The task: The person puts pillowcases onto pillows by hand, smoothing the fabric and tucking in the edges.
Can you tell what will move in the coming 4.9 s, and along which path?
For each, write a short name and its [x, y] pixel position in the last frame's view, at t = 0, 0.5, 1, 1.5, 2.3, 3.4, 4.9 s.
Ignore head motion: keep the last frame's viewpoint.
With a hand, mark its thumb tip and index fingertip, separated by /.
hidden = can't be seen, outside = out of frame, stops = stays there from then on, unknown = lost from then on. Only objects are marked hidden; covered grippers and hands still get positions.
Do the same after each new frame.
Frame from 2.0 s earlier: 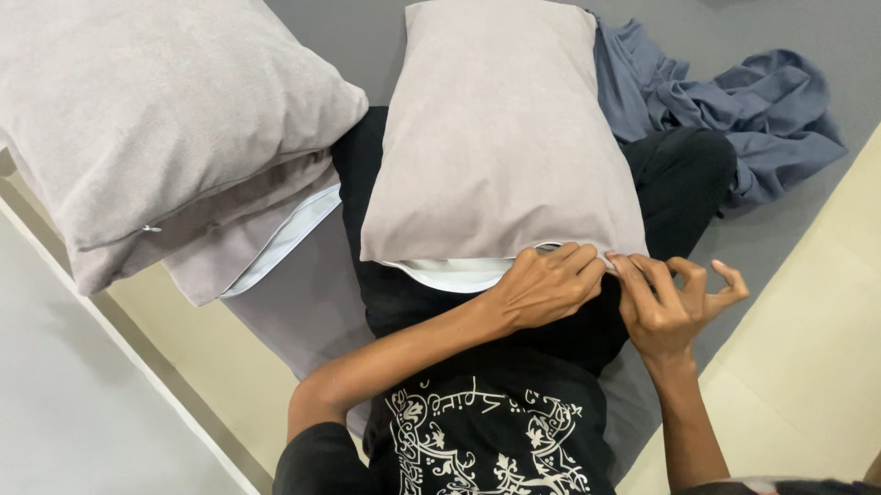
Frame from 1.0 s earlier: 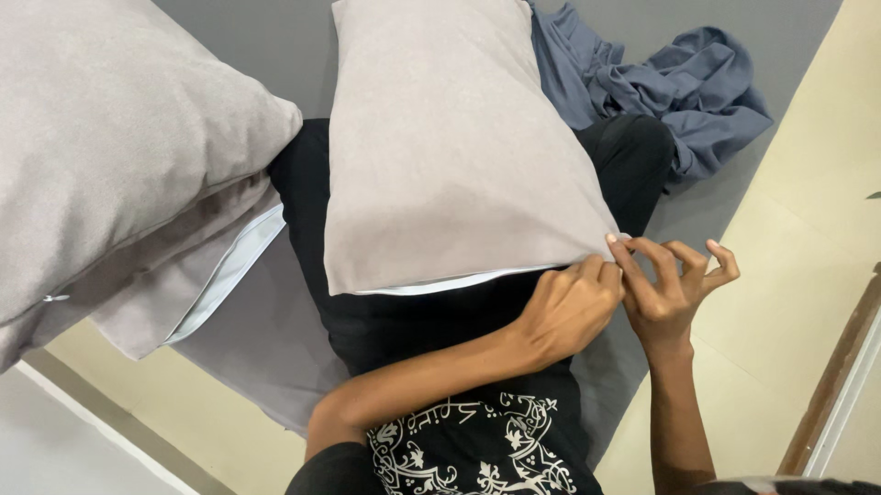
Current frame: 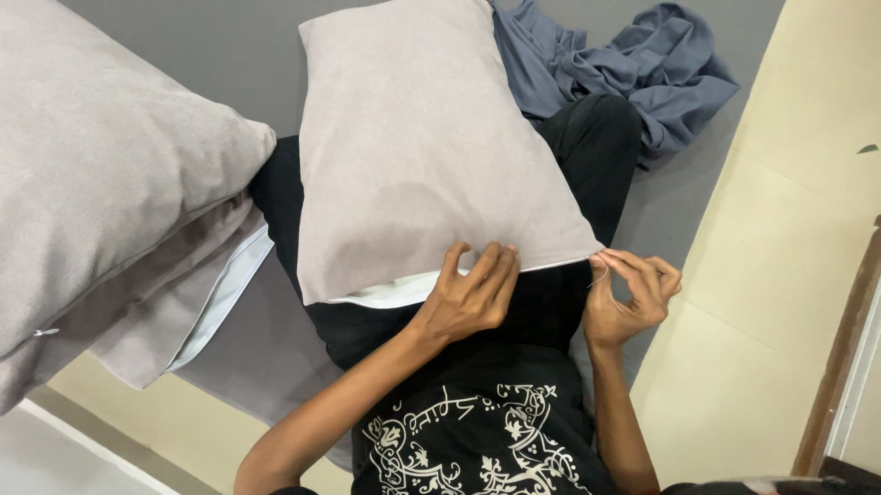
light grey pillow: [424, 158] [428, 155] [430, 157] [434, 156] [432, 160] [419, 157] [445, 197]
left hand: [507, 274]/[511, 253] [576, 282]/[571, 274] [571, 270]/[566, 269] [564, 269]/[562, 258] [577, 272]/[576, 269] [562, 269]/[552, 266] [401, 28]/[397, 11]
right hand: [584, 255]/[591, 256] [573, 277]/[579, 277] [586, 270]/[587, 268] [620, 264]/[615, 264] [613, 275]/[613, 277] [576, 271]/[577, 251] [425, 32]/[436, 23]

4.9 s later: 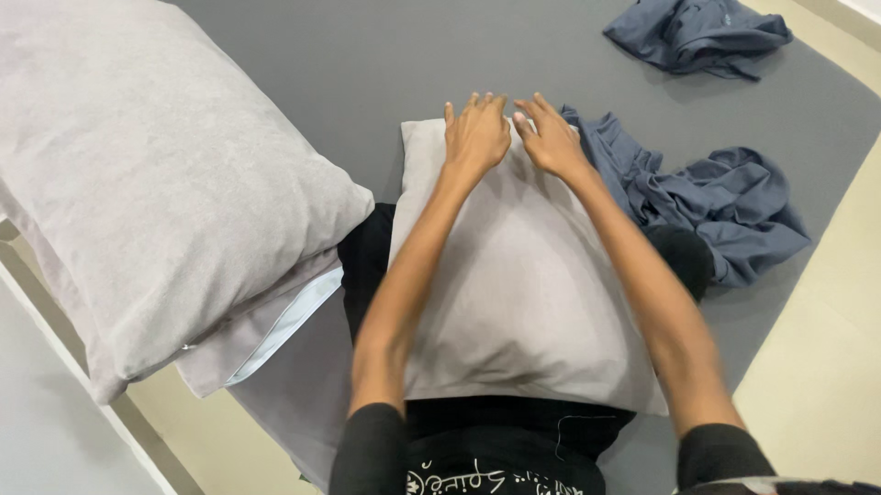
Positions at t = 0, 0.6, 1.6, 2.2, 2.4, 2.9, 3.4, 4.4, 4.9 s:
light grey pillow: [512, 268] [498, 272] [497, 249] [515, 248] [516, 255] [539, 241] [519, 306] [532, 291] [533, 279]
left hand: [501, 118]/[498, 103] [492, 158]/[481, 135] [494, 271]/[481, 231] [477, 225]/[415, 218] [489, 196]/[481, 161] [430, 170]/[456, 117] [503, 216]/[502, 180] [361, 366]/[316, 311] [330, 243]/[340, 263]
right hand: [520, 123]/[528, 115] [499, 157]/[512, 135] [492, 272]/[501, 231] [572, 245]/[592, 230] [600, 318]/[594, 312] [756, 243]/[819, 202] [532, 224]/[528, 188] [652, 351]/[696, 300] [711, 196]/[727, 210]

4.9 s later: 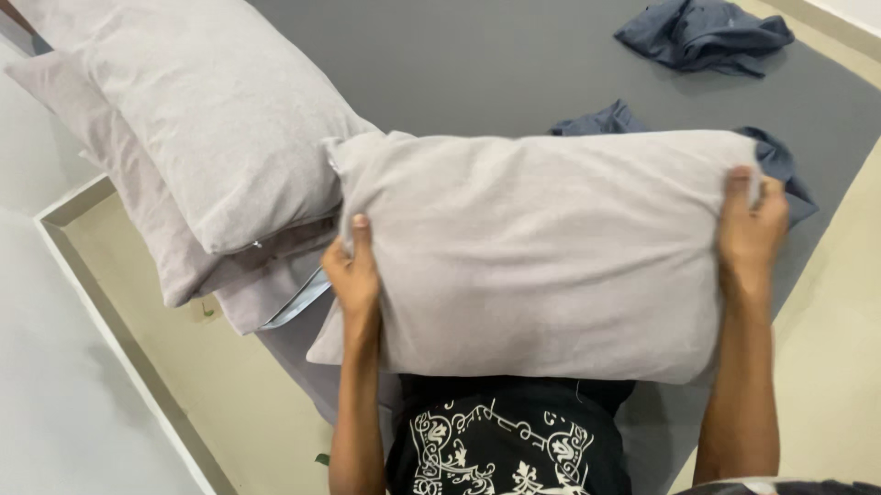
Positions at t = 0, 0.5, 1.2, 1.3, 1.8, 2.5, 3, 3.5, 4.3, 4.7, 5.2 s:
light grey pillow: [544, 254] [559, 260] [556, 272] [555, 282] [567, 275] [496, 294] [485, 285] [512, 302] stops
blue pillowcase with logo: [705, 36] [705, 36] [705, 36] [705, 36] [705, 36] [705, 36] outside [515, 43] [569, 17] [575, 54] [564, 121]
crumpled blue pillowcase fabric: [778, 165] [778, 165] [778, 165] [778, 165] [778, 165] [722, 141] [741, 174] stops
left hand: [359, 217]/[367, 239] [347, 222]/[345, 212] [495, 220]/[455, 171] [513, 219]/[473, 162] [514, 206]/[467, 221] [530, 177]/[507, 160] [509, 165]/[492, 159] [480, 131]/[468, 130] [527, 129]/[519, 108] [512, 106]/[491, 137] [554, 202]/[533, 184]
right hand: [710, 178]/[728, 194] [804, 272]/[801, 283] [680, 269]/[753, 241] [699, 319]/[780, 309] [681, 127]/[701, 117] [573, 177]/[578, 162] [667, 55]/[714, 43] [529, 99]/[526, 96] [619, 35]/[625, 60] [678, 93]/[687, 85] [597, 150]/[596, 137]

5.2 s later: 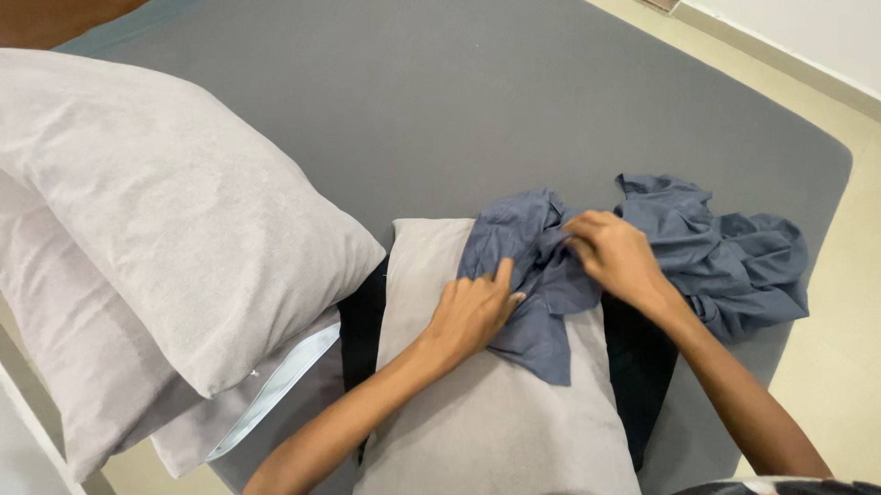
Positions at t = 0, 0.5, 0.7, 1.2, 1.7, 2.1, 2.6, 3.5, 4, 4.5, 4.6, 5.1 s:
light grey pillow: [493, 392] [493, 392] [493, 392] [493, 392] [493, 392] [493, 392] [489, 365] [499, 369] [475, 368] [494, 361] [494, 361] [489, 351]
blue pillowcase with logo: [534, 275] [606, 197] [582, 172] [573, 85] [566, 34] [498, 145] [507, 144] [528, 143] [489, 146] [507, 155] stops
left hand: [527, 306]/[503, 283] [453, 169]/[447, 155] [467, 154]/[486, 87] outside outside [394, 200]/[393, 197] [548, 209]/[542, 203] [537, 228]/[542, 217] [511, 224]/[515, 213] [448, 182]/[452, 174] [404, 179]/[405, 173] [399, 162]/[406, 156]
right hand: [569, 244]/[567, 228] [701, 144]/[708, 135] [645, 103]/[645, 87] [721, 60]/[726, 43] [734, 21]/outside [560, 219]/[590, 201] [564, 274]/[590, 255] [552, 222]/[577, 209] [558, 254]/[558, 252] [560, 284]/[561, 274] [569, 278]/[572, 271] [380, 236]/[400, 207]

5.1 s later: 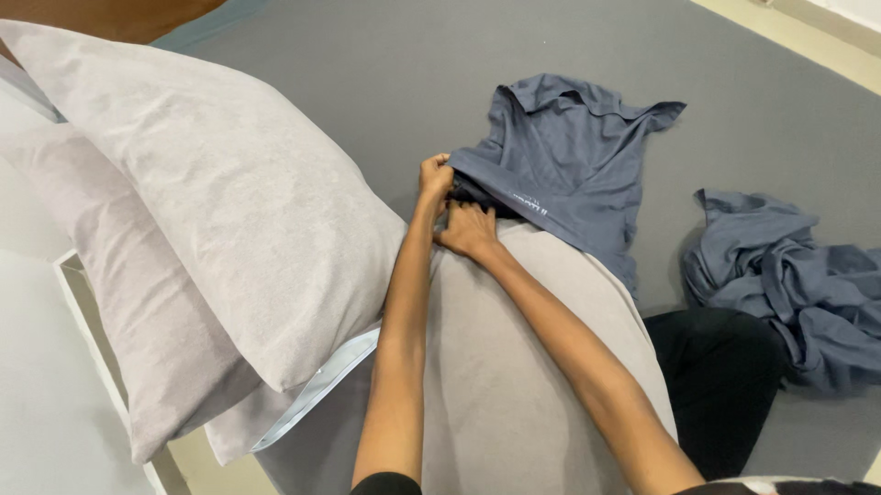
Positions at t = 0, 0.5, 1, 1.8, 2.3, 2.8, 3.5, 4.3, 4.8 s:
light grey pillow: [537, 368] [547, 360] [553, 328] [540, 324] [522, 331] [563, 269] [568, 272] [580, 281] [591, 273]
blue pillowcase with logo: [564, 165] [569, 159] [580, 137] [553, 169] [549, 170] [501, 119] [500, 141] [553, 152] [571, 161]
left hand: [452, 166]/[460, 159] [467, 166]/[462, 160] [482, 184]/[478, 180] [490, 240]/[471, 208] [593, 238]/[608, 213] [530, 138]/[542, 116] [556, 172]/[572, 154] [625, 173]/[642, 163] [472, 199]/[466, 161]
right hand: [430, 243]/[451, 214] [510, 219]/[517, 176] [530, 143]/[526, 127] [631, 250]/[635, 237] [627, 257]/[624, 240] [653, 192]/[655, 183] [603, 177]/[573, 109] [675, 293]/[677, 267] [522, 270]/[536, 198]

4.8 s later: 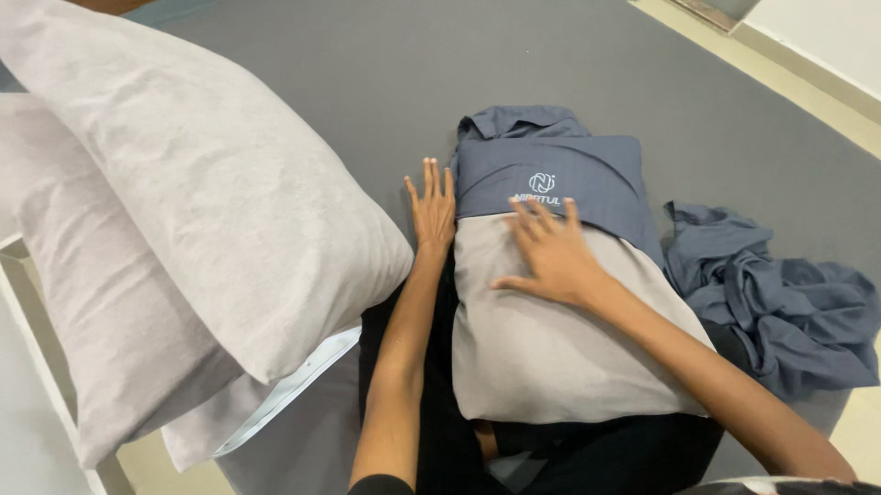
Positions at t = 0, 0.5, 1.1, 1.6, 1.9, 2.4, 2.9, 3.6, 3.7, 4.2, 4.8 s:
light grey pillow: [564, 289] [561, 259] [520, 285] [528, 341] [533, 323] [518, 340] [524, 341] [529, 306] [564, 322] [502, 354] [495, 369]
blue pillowcase with logo: [551, 179] [546, 160] [472, 187] [549, 234] [546, 210] [529, 222] [525, 227] [575, 139] [609, 154] [516, 242] [510, 252]
left hand: [450, 209]/[446, 170] [460, 217]/[461, 187] [460, 281]/[476, 277] [479, 247]/[472, 242] [504, 201]/[489, 192] [464, 227]/[450, 237] [466, 247]/[453, 256] [664, 182]/[642, 105] [746, 137]/[722, 79] [508, 237]/[490, 235] [451, 214]/[438, 217]
right hand: [499, 284]/[516, 213] [512, 169]/[503, 124] [552, 207]/[525, 173] [610, 328]/[605, 304] [593, 282]/[610, 283] [595, 256]/[592, 247] [593, 249]/[603, 234] [646, 291]/[622, 274] [713, 298]/[673, 283] [582, 253]/[588, 234] [565, 263]/[570, 260]

